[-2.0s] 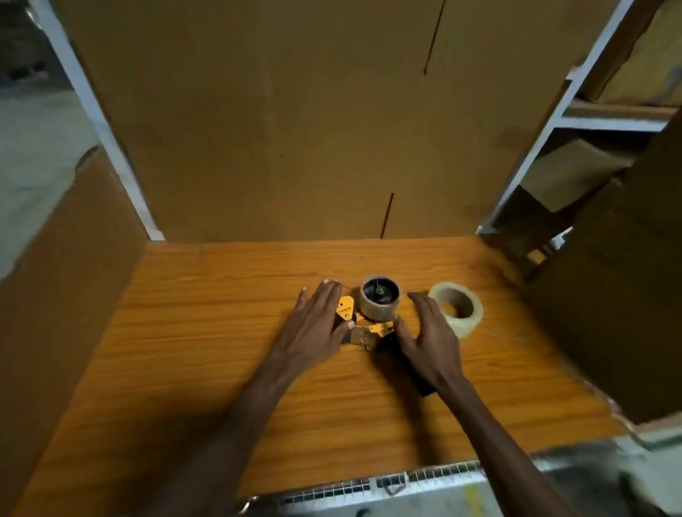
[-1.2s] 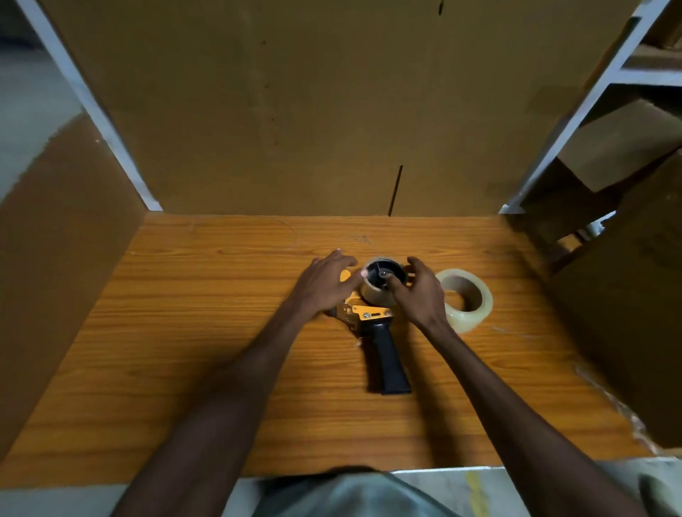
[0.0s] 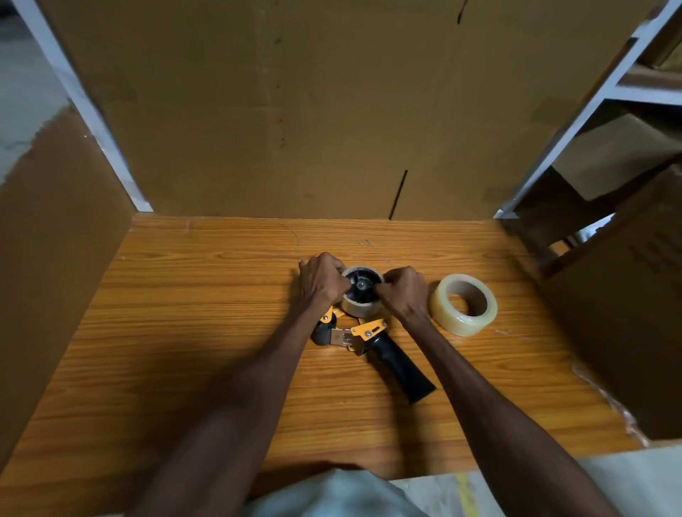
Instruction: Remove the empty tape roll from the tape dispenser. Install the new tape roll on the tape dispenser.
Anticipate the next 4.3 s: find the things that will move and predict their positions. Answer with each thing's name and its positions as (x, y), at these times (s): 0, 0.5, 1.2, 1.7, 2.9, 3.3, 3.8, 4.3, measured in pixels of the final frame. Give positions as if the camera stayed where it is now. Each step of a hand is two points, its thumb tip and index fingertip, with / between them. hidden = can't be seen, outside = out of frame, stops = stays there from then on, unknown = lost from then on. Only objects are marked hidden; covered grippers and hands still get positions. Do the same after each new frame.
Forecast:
empty tape roll: (362, 291) (363, 291) (367, 287) (366, 285) (228, 300) (235, 304) (223, 300) (223, 300)
left hand: (345, 280)/(344, 274) (348, 281)/(341, 291) (350, 285)/(349, 283) (344, 277)/(351, 276) (204, 291)/(210, 287) (239, 267)/(235, 267) (405, 277)/(395, 260) (454, 297)/(450, 296)
right hand: (380, 288)/(377, 292) (379, 292)/(382, 302) (384, 287)/(383, 292) (383, 285)/(385, 282) (233, 281)/(237, 288) (267, 267)/(279, 265) (463, 290)/(467, 283) (483, 302)/(483, 307)

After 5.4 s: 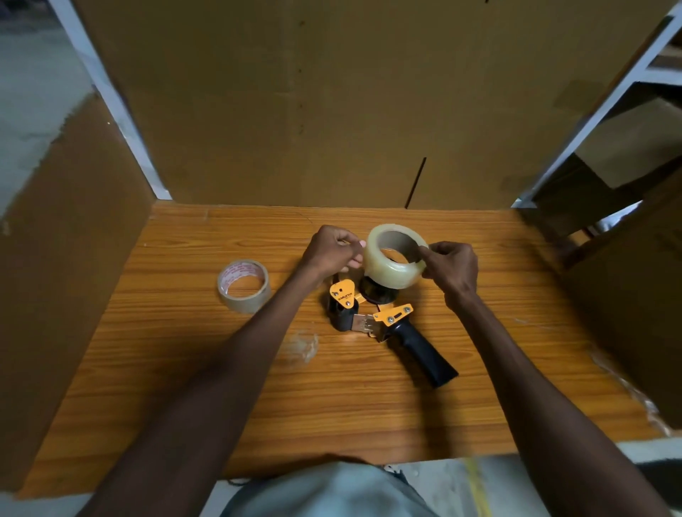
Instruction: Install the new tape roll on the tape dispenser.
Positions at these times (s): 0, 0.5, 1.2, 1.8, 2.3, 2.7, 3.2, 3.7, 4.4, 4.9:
full clear tape roll: (395, 255) (386, 267) (383, 270) (381, 278) stops
left hand: (364, 242)/(362, 245) (366, 249)/(359, 238) (370, 247)/(367, 248) (365, 261)/(355, 286) (373, 256)/(360, 269) (367, 268)/(362, 272) (364, 274)/(349, 275) (368, 270)/(354, 276) (372, 267)/(354, 272) (373, 267)/(350, 281)
right hand: (415, 250)/(418, 256) (402, 248)/(397, 249) (405, 253)/(403, 249) (399, 261)/(400, 261) (401, 255)/(398, 263) (403, 256)/(403, 260) (397, 269)/(399, 278) (396, 264)/(395, 277) (395, 262)/(396, 268) (395, 265)/(400, 269)

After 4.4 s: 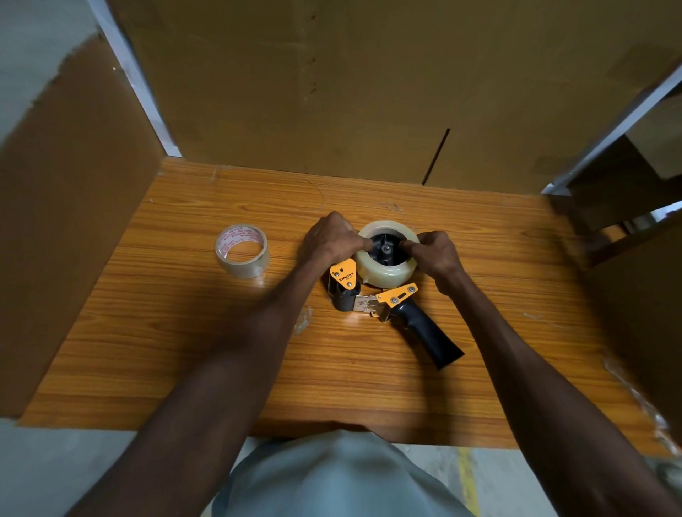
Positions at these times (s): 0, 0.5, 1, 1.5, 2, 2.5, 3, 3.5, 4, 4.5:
full clear tape roll: (387, 253) (387, 255) (386, 257) (391, 256) (396, 257) (393, 249) (394, 250) (397, 252) (390, 242) (393, 206)
left hand: (375, 243)/(355, 248) (376, 244)/(350, 256) (378, 248)/(351, 261) (381, 250)/(363, 245) (380, 250)/(378, 244) (375, 238)/(367, 236) (379, 244)/(366, 236) (389, 233)/(392, 232) (386, 217)/(368, 225) (371, 189)/(353, 216)
right hand: (401, 241)/(402, 247) (401, 244)/(405, 249) (397, 245)/(401, 256) (401, 248)/(414, 247) (411, 249)/(414, 251) (409, 233)/(413, 236) (412, 245)/(404, 238) (411, 240)/(406, 230) (400, 222)/(404, 226) (402, 207)/(410, 217)

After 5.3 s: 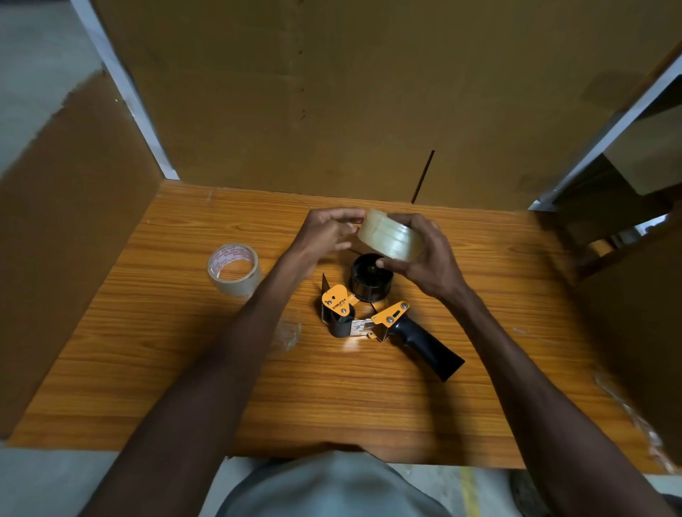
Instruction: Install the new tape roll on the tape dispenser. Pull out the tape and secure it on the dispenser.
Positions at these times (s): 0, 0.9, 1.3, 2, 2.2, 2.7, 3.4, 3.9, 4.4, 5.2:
orange and black tape dispenser: (389, 314) (389, 314) (389, 314) (389, 314) (389, 314) (389, 314) (380, 321) (361, 316) (383, 309) (374, 310)
full clear tape roll: (390, 237) (375, 264) (376, 264) (375, 266) (376, 268) (375, 277) (374, 276) (379, 271) (379, 271) (384, 269)
left hand: (354, 226)/(365, 211) (360, 250)/(351, 241) (362, 256)/(351, 242) (365, 261)/(355, 250) (368, 268)/(354, 253) (369, 270)/(361, 261) (356, 318)/(345, 262) (335, 304)/(337, 257) (341, 291)/(342, 277) (361, 295)/(360, 297)
right hand: (379, 265)/(389, 221) (393, 255)/(391, 263) (395, 254)/(390, 258) (385, 237)/(386, 254) (389, 242)/(385, 260) (390, 253)/(382, 269) (388, 300)/(389, 294) (372, 325)/(360, 312) (402, 294)/(398, 279) (371, 304)/(376, 280)

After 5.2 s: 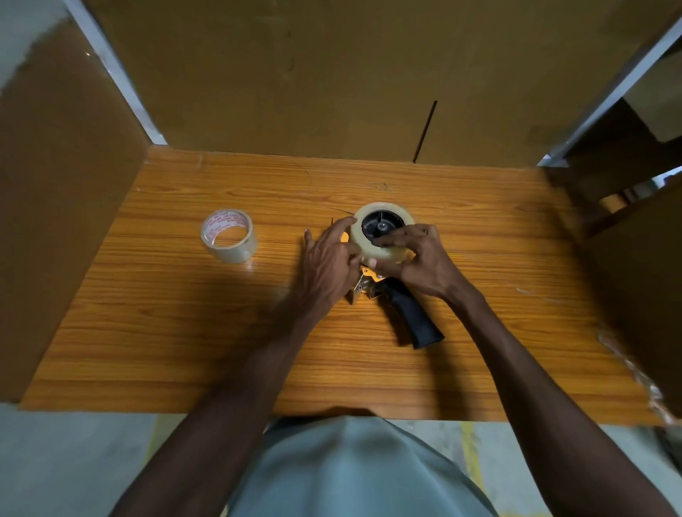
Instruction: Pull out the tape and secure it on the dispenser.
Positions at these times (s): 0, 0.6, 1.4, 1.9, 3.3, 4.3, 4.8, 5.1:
orange and black tape dispenser: (374, 274) (378, 273) (375, 276) (353, 275) (389, 278) (386, 276) (385, 268) (395, 259)
full clear tape roll: (383, 230) (379, 235) (362, 239) (361, 236) (365, 233) (361, 235) (368, 229) (372, 226)
left hand: (360, 258)/(358, 260) (345, 282)/(341, 285) (315, 291)/(312, 298) (314, 284)/(310, 278) (305, 282)/(308, 278) (317, 265)/(313, 244) (323, 253)/(319, 232) (319, 236)/(316, 240)
right hand: (369, 267)/(374, 243) (363, 278)/(380, 243) (363, 286)/(381, 241) (352, 288)/(357, 256) (394, 285)/(388, 252) (383, 291)/(385, 256) (380, 281)/(387, 252) (385, 274)/(406, 231)

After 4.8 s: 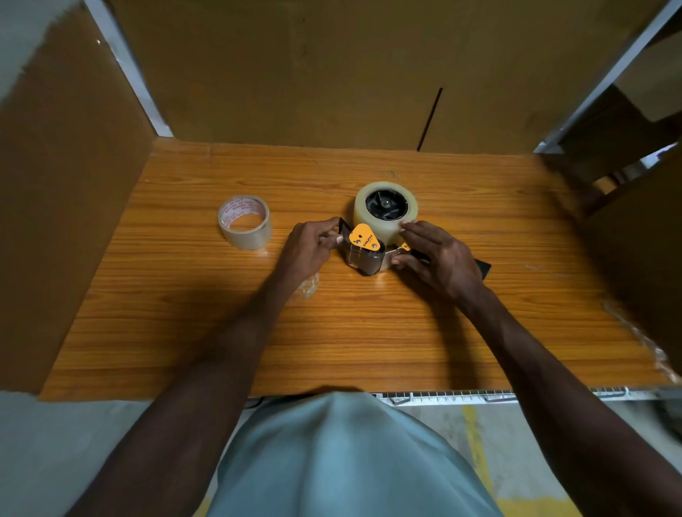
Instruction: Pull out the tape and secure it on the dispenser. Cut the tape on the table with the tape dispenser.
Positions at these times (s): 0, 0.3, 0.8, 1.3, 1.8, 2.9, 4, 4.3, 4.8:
orange and black tape dispenser: (401, 249) (410, 240) (408, 230) (399, 239) (426, 248) (458, 252) (435, 267) (434, 271) (460, 338)
full clear tape roll: (386, 210) (390, 207) (391, 199) (395, 197) (441, 192) (479, 198) (447, 213) (442, 219) (465, 274)
left hand: (341, 236)/(334, 217) (336, 220)/(332, 224) (335, 225)/(346, 219) (364, 193)/(362, 179) (366, 185)/(369, 189) (396, 192)/(395, 192) (379, 228)/(380, 226) (381, 234)/(385, 222) (393, 241)/(384, 219)
right hand: (399, 260)/(403, 233) (404, 253)/(422, 212) (398, 232)/(421, 269) (406, 239)/(401, 276) (398, 273)/(414, 276) (444, 267)/(448, 277) (424, 283)/(426, 287) (430, 294)/(432, 293) (459, 358)/(463, 370)

